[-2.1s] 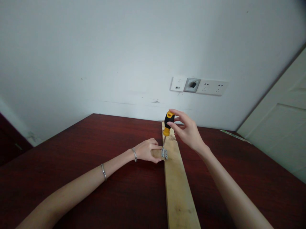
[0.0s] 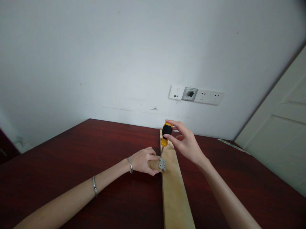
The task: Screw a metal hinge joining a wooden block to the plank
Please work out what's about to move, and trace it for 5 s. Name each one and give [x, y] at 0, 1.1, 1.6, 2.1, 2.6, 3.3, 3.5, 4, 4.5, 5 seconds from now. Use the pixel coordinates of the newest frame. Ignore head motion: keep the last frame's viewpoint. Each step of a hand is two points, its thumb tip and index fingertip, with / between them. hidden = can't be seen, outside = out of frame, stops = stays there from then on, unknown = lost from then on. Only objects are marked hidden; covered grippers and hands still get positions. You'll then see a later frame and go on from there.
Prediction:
right hand: [167, 136]/[165, 122] [168, 133]/[168, 120] [167, 135]/[166, 121] [167, 135]/[165, 121] [166, 135]/[166, 123] [169, 133]/[167, 119] [165, 135]/[166, 123] [165, 135]/[167, 126] [168, 134]/[166, 121] [169, 131]/[173, 117]

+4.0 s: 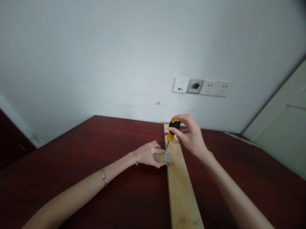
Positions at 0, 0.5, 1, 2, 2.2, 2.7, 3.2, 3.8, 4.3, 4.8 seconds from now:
right hand: [170, 129]/[172, 119] [172, 128]/[171, 115] [174, 125]/[178, 110] [179, 126]/[184, 109] [177, 126]/[182, 110] [175, 128]/[179, 112] [175, 129]/[178, 113] [172, 131]/[175, 116] [177, 129]/[173, 117] [177, 129]/[173, 118]

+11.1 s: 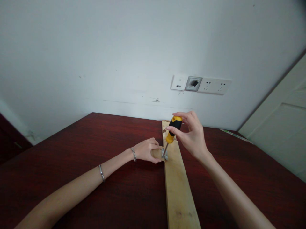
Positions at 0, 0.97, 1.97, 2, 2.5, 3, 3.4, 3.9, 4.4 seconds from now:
yellow and black screwdriver: [172, 132] [192, 125] [186, 150] [187, 151] [184, 152] [187, 149] [188, 147] stops
left hand: [159, 163]/[164, 150] [158, 163]/[163, 149] [159, 158]/[163, 143] [159, 154]/[162, 142] [166, 137]/[166, 132] unknown
right hand: [167, 127]/[172, 116] [191, 111]/[192, 106] [175, 136]/[180, 143] [175, 137]/[180, 144] [175, 136]/[180, 143] [179, 133]/[178, 138] [179, 131]/[179, 136] [180, 128]/[179, 134] [179, 126]/[178, 131]

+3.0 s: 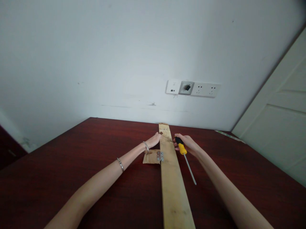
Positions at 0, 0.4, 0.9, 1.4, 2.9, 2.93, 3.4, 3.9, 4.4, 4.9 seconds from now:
yellow and black screwdriver: [183, 150] [184, 148] [185, 147] [184, 147] [172, 120] [172, 120] [171, 120] [167, 122] stops
long wooden plank: [172, 178] [172, 177] [172, 176] [172, 175] [169, 172] stops
right hand: [174, 135]/[174, 140] [174, 133]/[174, 138] [175, 130]/[175, 135] [175, 129]/[173, 133] [174, 108]/[174, 102] [173, 108]/[174, 102] [173, 111]/[176, 104] [168, 115]/[170, 106] [167, 115]/[169, 107] [164, 118]/[168, 109]

